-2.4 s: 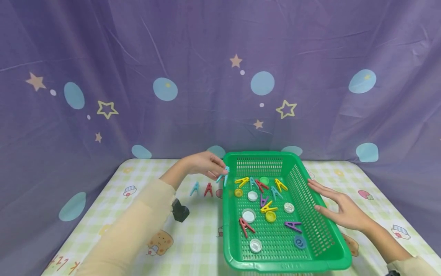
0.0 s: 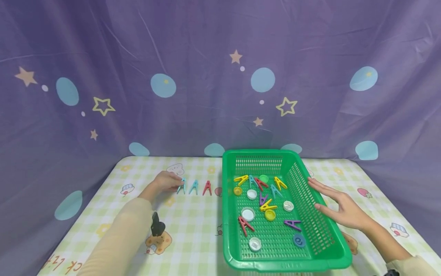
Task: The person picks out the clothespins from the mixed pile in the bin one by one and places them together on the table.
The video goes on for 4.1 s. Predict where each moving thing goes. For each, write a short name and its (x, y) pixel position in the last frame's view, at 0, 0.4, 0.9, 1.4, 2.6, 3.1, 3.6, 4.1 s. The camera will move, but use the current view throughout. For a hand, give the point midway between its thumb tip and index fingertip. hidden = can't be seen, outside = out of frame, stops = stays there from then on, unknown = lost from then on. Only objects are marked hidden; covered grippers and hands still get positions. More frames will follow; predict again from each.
left hand: (178, 182) (177, 182) (176, 182) (177, 182) (178, 182) (180, 174) (205, 162) (245, 155)

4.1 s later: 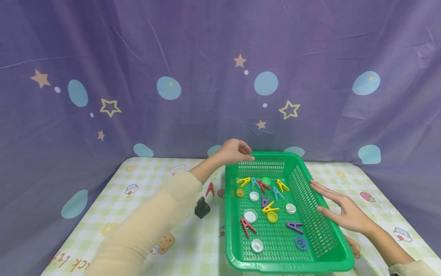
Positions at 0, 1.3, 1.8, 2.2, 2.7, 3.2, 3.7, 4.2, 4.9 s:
purple clothespin: (265, 202) (265, 202) (265, 204) (265, 203) (273, 196) (277, 194) (269, 186) (262, 178) (234, 174)

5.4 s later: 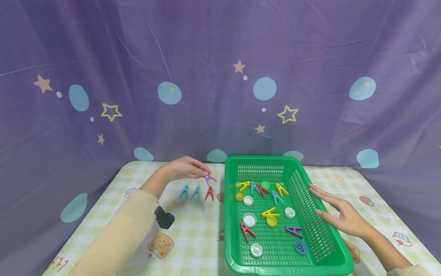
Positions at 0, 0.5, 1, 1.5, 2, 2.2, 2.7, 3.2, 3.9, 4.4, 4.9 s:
purple clothespin: (209, 179) (186, 187) (176, 191) stops
left hand: (203, 174) (179, 182) (172, 186) (172, 187) (173, 184) (174, 183) (174, 184) (174, 186) (173, 185) (173, 182) (172, 174)

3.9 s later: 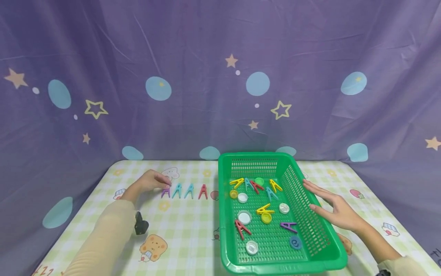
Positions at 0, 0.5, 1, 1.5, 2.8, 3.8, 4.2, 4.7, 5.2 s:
yellow clothespin: (265, 210) (265, 210) (265, 210) (265, 210) (265, 210) (267, 209) (268, 208) (266, 205) (263, 197)
left hand: (165, 185) (165, 182) (164, 174) (183, 167) (259, 186) (259, 202) (259, 207) (263, 199) (262, 189)

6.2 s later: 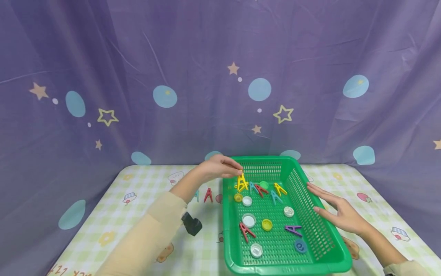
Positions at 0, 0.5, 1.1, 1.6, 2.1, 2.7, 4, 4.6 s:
yellow clothespin: (242, 182) (220, 184) (207, 193) (206, 205) (207, 213) stops
left hand: (237, 171) (219, 172) (205, 183) (202, 195) (205, 202) (205, 203) (232, 171) (283, 192)

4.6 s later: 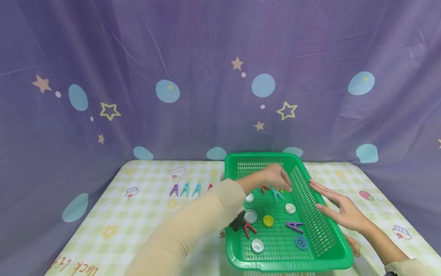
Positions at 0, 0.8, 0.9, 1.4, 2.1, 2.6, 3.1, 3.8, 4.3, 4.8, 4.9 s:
purple clothespin: (295, 226) (296, 226) (296, 226) (295, 225) (292, 205) (284, 187) (258, 183) (230, 181) (216, 190) (203, 199) (200, 201)
left hand: (285, 189) (287, 225) (287, 226) (286, 223) (287, 200) (280, 183) (255, 174) (227, 174) (213, 184) (200, 192) (197, 193)

